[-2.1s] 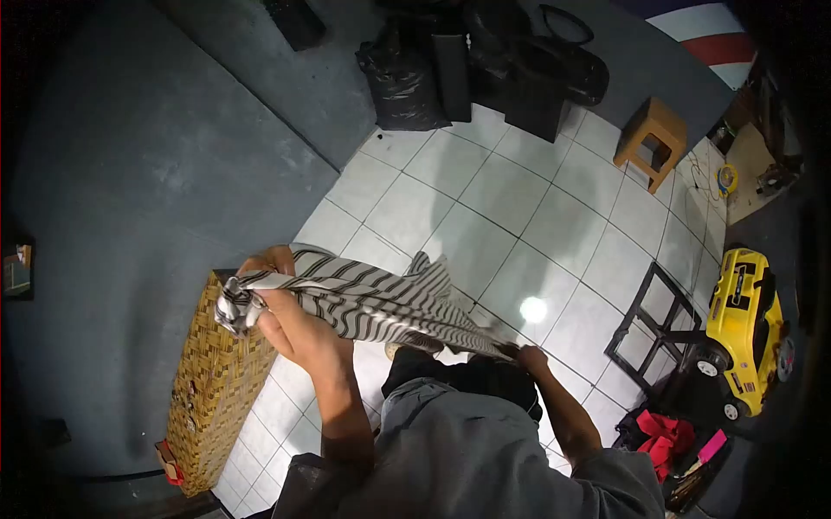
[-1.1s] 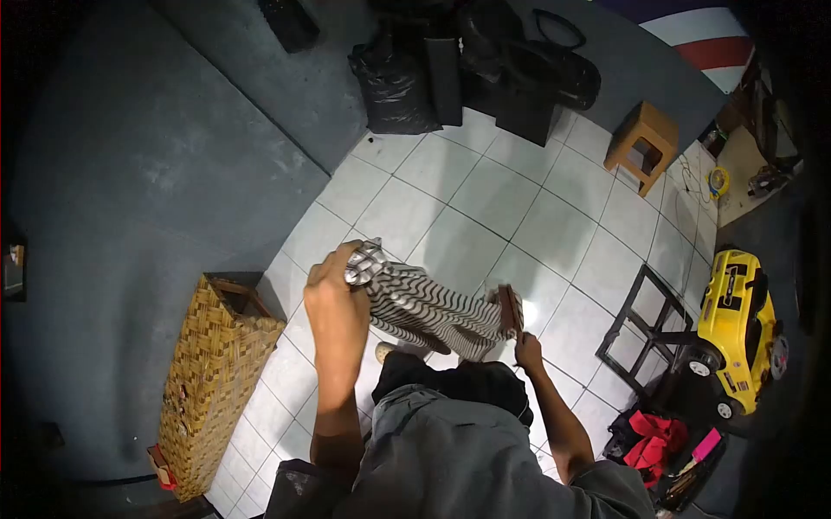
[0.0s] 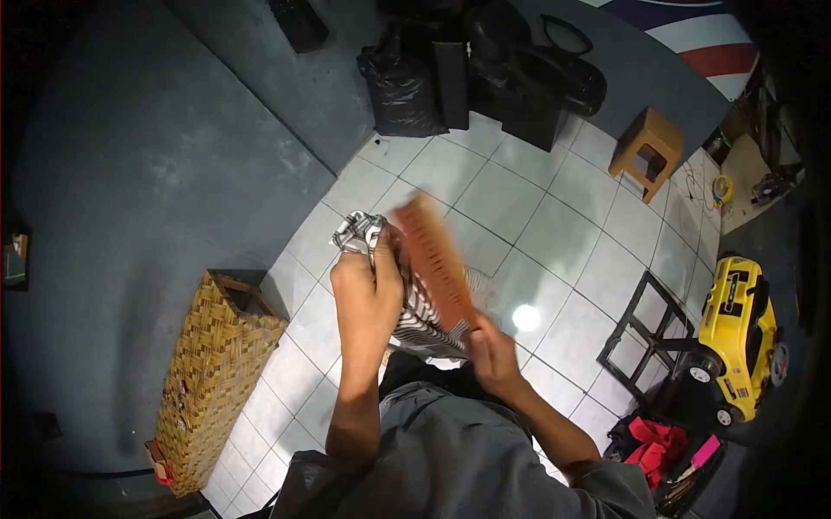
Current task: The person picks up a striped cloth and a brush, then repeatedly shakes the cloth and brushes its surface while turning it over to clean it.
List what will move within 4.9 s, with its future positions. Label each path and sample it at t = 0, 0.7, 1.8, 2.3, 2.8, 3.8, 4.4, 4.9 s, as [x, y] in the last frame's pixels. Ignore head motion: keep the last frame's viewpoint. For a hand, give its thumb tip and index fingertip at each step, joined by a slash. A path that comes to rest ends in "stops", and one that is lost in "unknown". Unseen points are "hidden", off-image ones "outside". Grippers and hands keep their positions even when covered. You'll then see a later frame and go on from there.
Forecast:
black and white striped cloth: [415, 301] [412, 296] [401, 271] [420, 289] [389, 291] [412, 295] [394, 293] [376, 277]
wooden hand brush: [438, 270] [472, 251] [474, 329] [453, 257] [507, 336] [484, 263] [503, 323] [437, 299]
left hand: [385, 234]/[389, 261] [351, 228]/[373, 238] [343, 259]/[357, 218] [399, 240]/[397, 241] [307, 222]/[318, 232] [358, 213]/[371, 219] [318, 220]/[337, 219] [263, 218]/[281, 200]
right hand: [479, 328]/[467, 313] [495, 310]/[482, 304] [493, 353]/[496, 346] [484, 320]/[476, 314] [523, 354]/[528, 355] [494, 319]/[492, 310] [503, 347]/[505, 346] [465, 334]/[464, 322]

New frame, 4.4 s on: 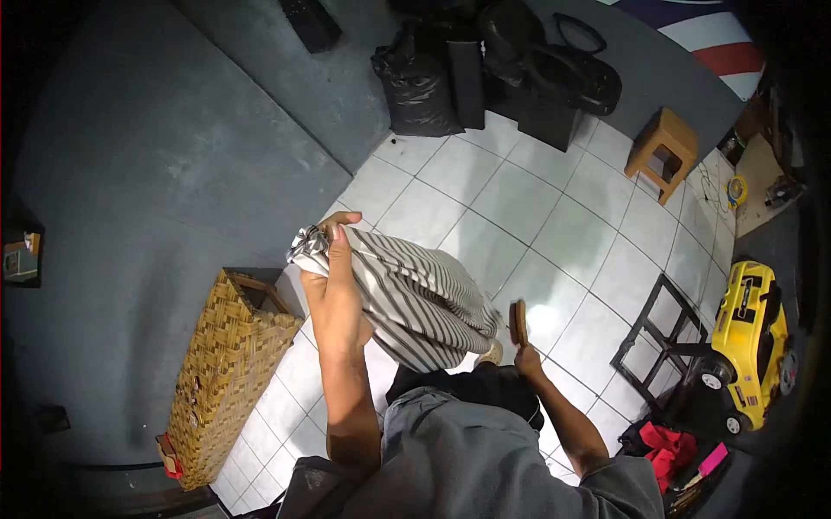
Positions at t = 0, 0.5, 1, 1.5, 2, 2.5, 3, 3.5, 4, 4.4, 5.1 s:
black and white striped cloth: [409, 298] [391, 283] [419, 286] [423, 288] [413, 269] [426, 287] [378, 300] [392, 273] [408, 273] [369, 273] [351, 249]
wooden hand brush: [518, 326] [453, 301] [502, 265] [527, 347] [436, 299] [505, 268] [512, 347] [449, 297] [508, 358] [447, 263] [384, 268]
left hand: [334, 226]/[352, 224] [278, 224]/[296, 205] [365, 259]/[351, 235] [357, 289]/[361, 238] [382, 223]/[383, 224] [371, 250]/[364, 241] [273, 264]/[280, 249] [340, 238]/[343, 212] [363, 233]/[368, 207] [322, 250]/[310, 214] [377, 256]/[319, 218]
right hand: [517, 350]/[520, 349] [480, 337]/[479, 325] [514, 313]/[505, 308] [528, 362]/[533, 361] [465, 338]/[464, 329] [518, 313]/[511, 311] [520, 362]/[525, 362] [477, 341]/[472, 328] [540, 365]/[542, 358] [483, 287]/[484, 272] [414, 327]/[407, 302]

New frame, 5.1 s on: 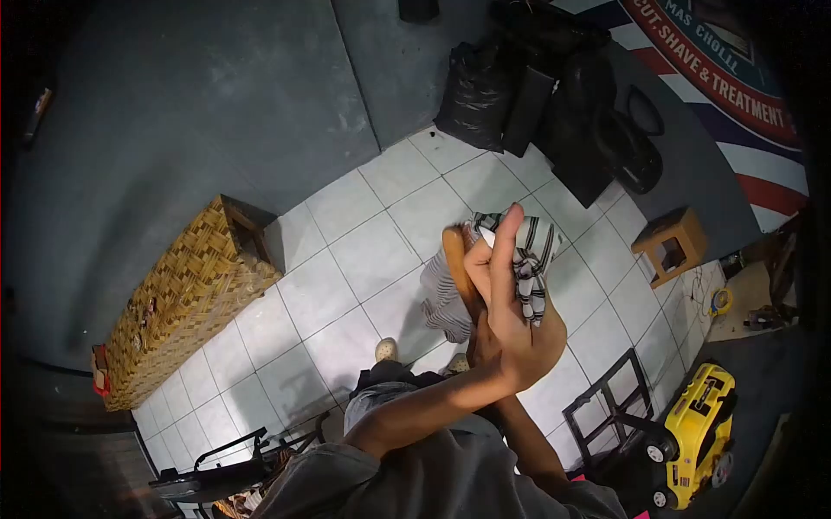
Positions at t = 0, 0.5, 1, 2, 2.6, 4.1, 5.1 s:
black and white striped cloth: [519, 259] [493, 259] [448, 305] [346, 295] [355, 295] [431, 264] [453, 281]
wooden hand brush: [458, 270] [493, 398] [553, 336] [371, 334] [441, 280] [498, 237] [668, 277]
left hand: [530, 273]/[511, 217] [480, 206]/[469, 170] [499, 353]/[509, 339] [231, 274]/[244, 287] [346, 253]/[353, 230] [409, 216]/[436, 222] [363, 186]/[389, 164]
right hand: [469, 336]/[472, 310] [497, 420]/[501, 415] [552, 370]/[539, 390] [398, 361]/[397, 362] [408, 343]/[422, 324] [438, 332]/[456, 297] [599, 332]/[613, 319]

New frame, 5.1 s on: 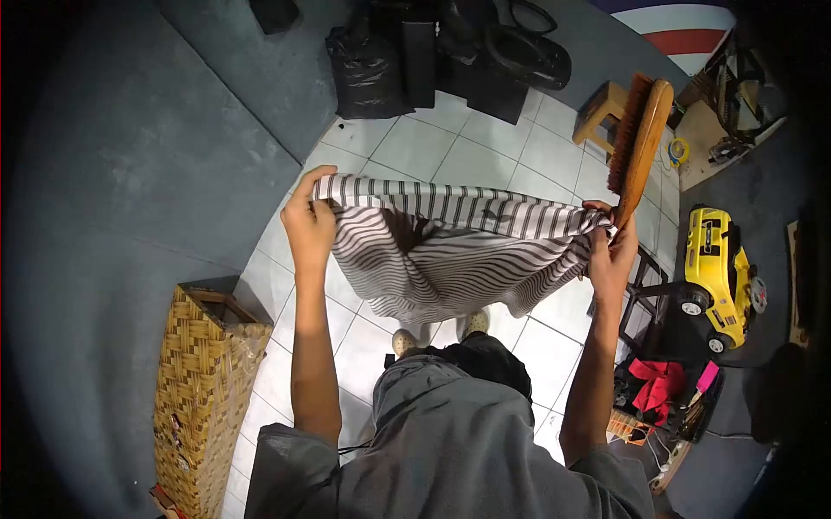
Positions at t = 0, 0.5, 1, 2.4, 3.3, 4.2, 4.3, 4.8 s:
black and white striped cloth: [448, 247] [456, 241] [453, 307] [439, 250] [442, 252] [446, 269] [443, 291] [448, 285]
wooden hand brush: [639, 149] [587, 156] [541, 293] [661, 286] [595, 266] [517, 274] [487, 319] [548, 219]
left hand: [312, 201]/[327, 167] [339, 189]/[358, 178] [360, 332]/[360, 314] [320, 254]/[268, 234] [338, 300]/[340, 262] [393, 321]/[396, 302] [392, 346]/[393, 337] [396, 256]/[393, 247]
right hand: [601, 227]/[608, 209] [553, 257]/[591, 221] [556, 347]/[564, 334] [610, 262]/[614, 241] [573, 291]/[578, 271] [533, 321]/[530, 307] [508, 352]/[514, 348] [510, 301]/[507, 291]

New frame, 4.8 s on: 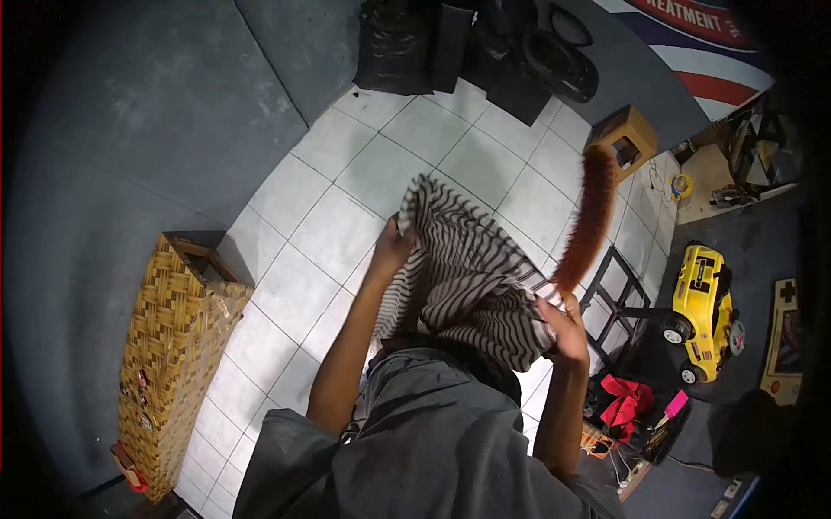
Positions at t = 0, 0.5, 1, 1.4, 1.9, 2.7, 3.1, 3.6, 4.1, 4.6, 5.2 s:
black and white striped cloth: [470, 272] [489, 304] [453, 301] [423, 297] [471, 303] [452, 288] [473, 302] [521, 294] [514, 284] [512, 271] [502, 284]
wooden hand brush: [588, 227] [602, 231] [509, 259] [528, 251] [483, 248] [582, 290] [632, 315] [627, 249] [582, 239] [539, 232] [504, 228]
left hand: [413, 234]/[410, 224] [435, 312]/[437, 296] [419, 310]/[409, 305] [471, 324]/[483, 301] [446, 291]/[453, 274] [306, 272]/[314, 236] [345, 302]/[366, 283] [457, 282]/[496, 263] [514, 272]/[521, 253] [534, 308]/[561, 281] [536, 321]/[560, 306]
right hand: [540, 299]/[536, 288] [536, 306]/[534, 290] [514, 307]/[508, 317] [480, 325]/[477, 306] [507, 311]/[518, 294] [577, 341]/[579, 336] [599, 328]/[585, 324] [584, 273]/[576, 271] [528, 290]/[546, 288] [518, 273]/[523, 273] [511, 282]/[513, 270]

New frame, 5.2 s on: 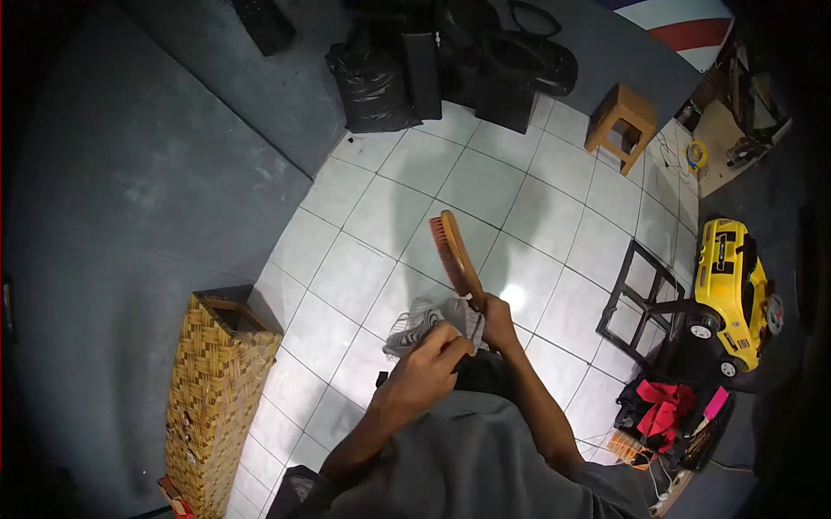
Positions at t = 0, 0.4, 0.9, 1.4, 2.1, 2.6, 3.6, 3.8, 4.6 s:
black and white striped cloth: [439, 322] [434, 321] [471, 316] [496, 323] [525, 293] [465, 294] [524, 282] [536, 320] [540, 262]
wooden hand brush: [457, 259] [491, 272] [514, 269] [543, 272] [546, 258] [516, 322] [547, 247] [507, 253] [490, 258]
left hand: [448, 362]/[469, 345] [352, 307]/[357, 287] [470, 323]/[470, 323] [503, 325]/[506, 330] [516, 278]/[506, 274] [323, 337]/[302, 285] [488, 197]/[480, 188] [541, 197]/[534, 203] [534, 219]/[523, 175]
right hand: [472, 313]/[475, 301] [510, 331]/[502, 314] [516, 333]/[504, 316] [536, 332]/[529, 318] [560, 294]/[535, 303] [524, 332]/[529, 341] [546, 297]/[534, 310] [507, 304]/[504, 303] [494, 304]/[495, 297]

